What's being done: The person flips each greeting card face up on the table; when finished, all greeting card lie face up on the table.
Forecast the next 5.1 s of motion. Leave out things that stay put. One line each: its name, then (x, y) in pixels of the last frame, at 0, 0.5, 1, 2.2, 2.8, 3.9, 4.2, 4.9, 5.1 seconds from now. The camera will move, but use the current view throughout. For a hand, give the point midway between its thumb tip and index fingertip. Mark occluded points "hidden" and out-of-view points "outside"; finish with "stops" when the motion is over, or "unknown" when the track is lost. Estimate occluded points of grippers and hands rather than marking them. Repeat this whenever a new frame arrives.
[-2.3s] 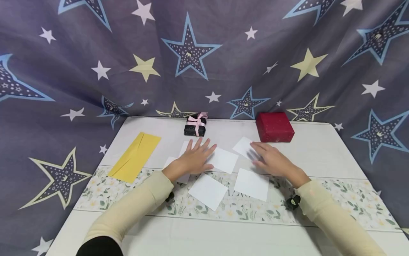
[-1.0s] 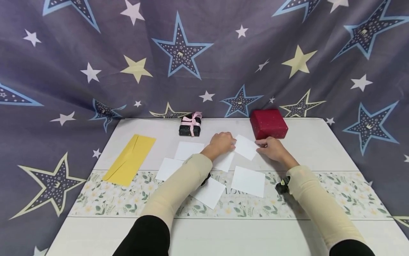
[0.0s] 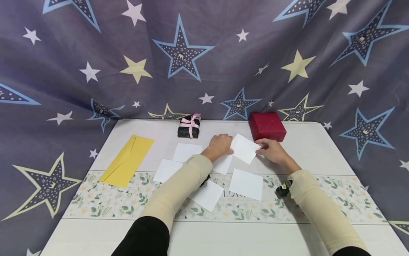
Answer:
sunflower greeting card: (245, 149) (247, 145) (247, 146) (258, 156) stops
left hand: (227, 146) (230, 144) (229, 144) (243, 152) (244, 154) (238, 154) (236, 156) (231, 179) (231, 183)
right hand: (251, 147) (256, 144) (255, 147) (264, 156) (265, 159) (264, 158) (264, 161) (255, 176) (253, 177)

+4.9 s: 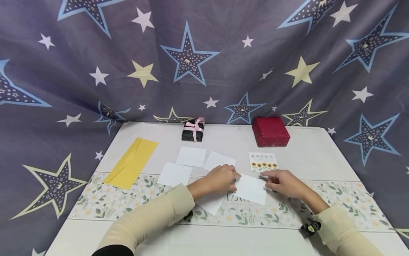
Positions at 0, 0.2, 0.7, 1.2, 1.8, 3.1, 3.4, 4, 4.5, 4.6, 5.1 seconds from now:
plum blossom greeting card: (251, 189) (250, 188) (251, 189) (250, 189) (251, 188) (259, 173) (262, 174) (268, 183) (270, 185) stops
left hand: (235, 182) (235, 186) (234, 189) (233, 189) (234, 187) (240, 169) (245, 172) (252, 179) (255, 183) stops
right hand: (259, 179) (257, 181) (259, 182) (259, 183) (259, 181) (269, 171) (268, 175) (273, 181) (274, 184) stops

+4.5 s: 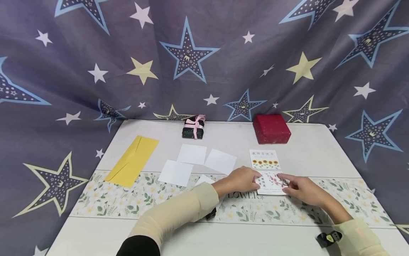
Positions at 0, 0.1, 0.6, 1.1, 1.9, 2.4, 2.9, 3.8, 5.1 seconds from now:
greeting card with four red characters: (220, 161) (220, 161) (220, 161) (220, 161) (220, 161) (220, 161) (222, 162) (221, 162) (227, 153)
left hand: (256, 181) (257, 181) (257, 182) (257, 183) (227, 167) (206, 159) (204, 160) (204, 161) (210, 149)
right hand: (274, 181) (275, 181) (274, 182) (275, 181) (255, 166) (240, 159) (232, 158) (231, 158) (236, 154)

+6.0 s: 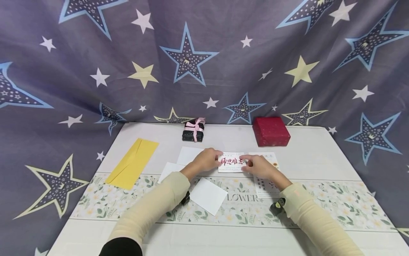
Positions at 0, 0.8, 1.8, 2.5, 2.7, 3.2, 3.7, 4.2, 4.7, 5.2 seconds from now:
greeting card with long red inscription: (208, 196) (208, 196) (208, 196) (208, 196) (209, 196) (209, 196) (209, 195) (209, 190) (216, 179) (223, 169)
left hand: (218, 158) (219, 158) (209, 163) (193, 187) (193, 189) (192, 191) (193, 189) (192, 186) (197, 175) (205, 164)
right hand: (236, 161) (237, 161) (230, 170) (220, 190) (220, 192) (219, 192) (218, 190) (219, 186) (227, 178) (234, 170)

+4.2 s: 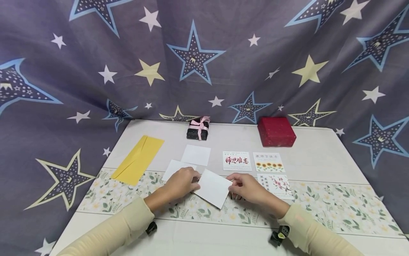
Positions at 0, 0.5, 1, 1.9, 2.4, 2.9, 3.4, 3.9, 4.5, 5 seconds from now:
greeting card with long red inscription: (213, 188) (220, 178) (228, 168) (237, 183) (239, 185) (239, 186) (233, 186) stops
left hand: (195, 184) (201, 173) (209, 163) (222, 175) (226, 181) (226, 181) (217, 171) (187, 153) (180, 153) (181, 156)
right hand: (222, 185) (231, 177) (238, 170) (242, 184) (245, 186) (244, 187) (243, 174) (223, 152) (206, 146) (205, 150)

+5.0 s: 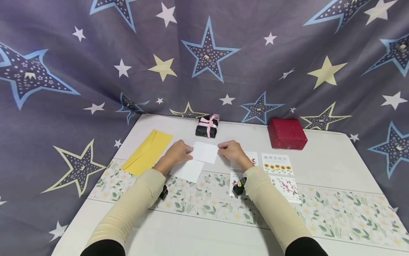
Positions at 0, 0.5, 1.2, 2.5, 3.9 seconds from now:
pink floral greeting card: (204, 152) (205, 152) (204, 152) (204, 153) (211, 146)
left hand: (190, 153) (189, 153) (186, 157) (190, 155) (195, 144)
right hand: (214, 147) (215, 148) (212, 148) (212, 147) (219, 139)

